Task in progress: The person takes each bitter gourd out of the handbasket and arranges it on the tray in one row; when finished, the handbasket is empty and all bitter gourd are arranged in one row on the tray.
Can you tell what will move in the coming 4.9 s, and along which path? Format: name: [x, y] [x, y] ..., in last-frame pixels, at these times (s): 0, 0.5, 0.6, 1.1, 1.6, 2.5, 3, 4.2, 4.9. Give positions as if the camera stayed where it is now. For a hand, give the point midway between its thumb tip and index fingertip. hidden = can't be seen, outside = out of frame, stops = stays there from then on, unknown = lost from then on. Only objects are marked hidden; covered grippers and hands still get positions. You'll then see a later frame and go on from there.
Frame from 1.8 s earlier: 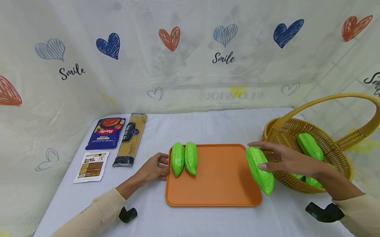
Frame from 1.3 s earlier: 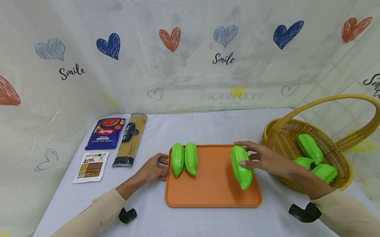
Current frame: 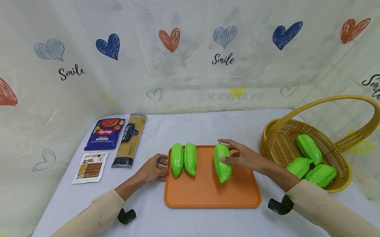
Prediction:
green bitter gourd: [223, 163] [218, 161] [217, 161] [211, 161] [207, 161] [203, 160] stops
right hand: [224, 151] [219, 151] [218, 151] [213, 152] [209, 150] [204, 149] [205, 148] [220, 147] [243, 152]

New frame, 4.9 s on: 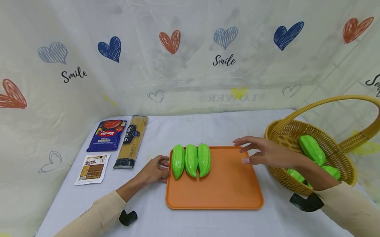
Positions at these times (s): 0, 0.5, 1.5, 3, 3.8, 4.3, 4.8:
green bitter gourd: [312, 150] [312, 150] [312, 150] [312, 150] [306, 151] [307, 150] [307, 143]
right hand: [244, 153] [272, 160] [302, 133] [305, 133] [299, 142] [299, 140] [302, 132]

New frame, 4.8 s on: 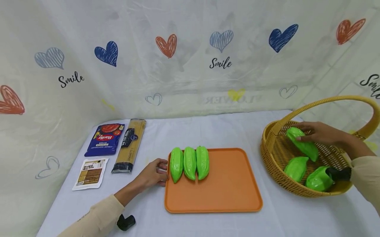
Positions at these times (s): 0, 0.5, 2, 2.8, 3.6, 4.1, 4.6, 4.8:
green bitter gourd: [303, 144] [302, 141] [304, 162] [300, 175] [282, 176] [265, 174] [250, 170] [247, 170]
right hand: [299, 132] [299, 130] [299, 146] [295, 157] [279, 160] [265, 159] [250, 157] [247, 156]

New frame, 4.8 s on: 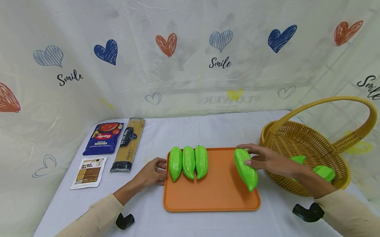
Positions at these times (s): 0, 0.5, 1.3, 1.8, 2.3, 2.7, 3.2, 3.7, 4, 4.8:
green bitter gourd: [246, 169] [238, 168] [227, 166] [220, 163] [214, 161] stops
right hand: [246, 155] [239, 155] [229, 154] [222, 152] [219, 151] [218, 151] [218, 151] [224, 150] [229, 150] [252, 159]

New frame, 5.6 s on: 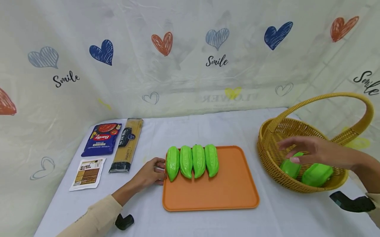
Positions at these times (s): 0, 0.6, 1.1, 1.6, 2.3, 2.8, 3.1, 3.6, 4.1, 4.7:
green bitter gourd: [291, 167] [291, 167] [291, 167] [287, 166] [288, 164] [288, 164] [288, 163] [288, 164] [288, 164] [287, 160]
right hand: [291, 152] [297, 142] [291, 144] [283, 144] [284, 146] [282, 149] [282, 147] [282, 153] [285, 157] [285, 151]

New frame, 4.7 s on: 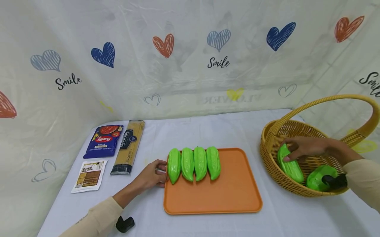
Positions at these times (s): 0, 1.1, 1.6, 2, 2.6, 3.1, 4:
green bitter gourd: [290, 164] [297, 157] [304, 160] [296, 162] [283, 166] [268, 170] [243, 168]
right hand: [288, 153] [300, 147] [311, 151] unknown

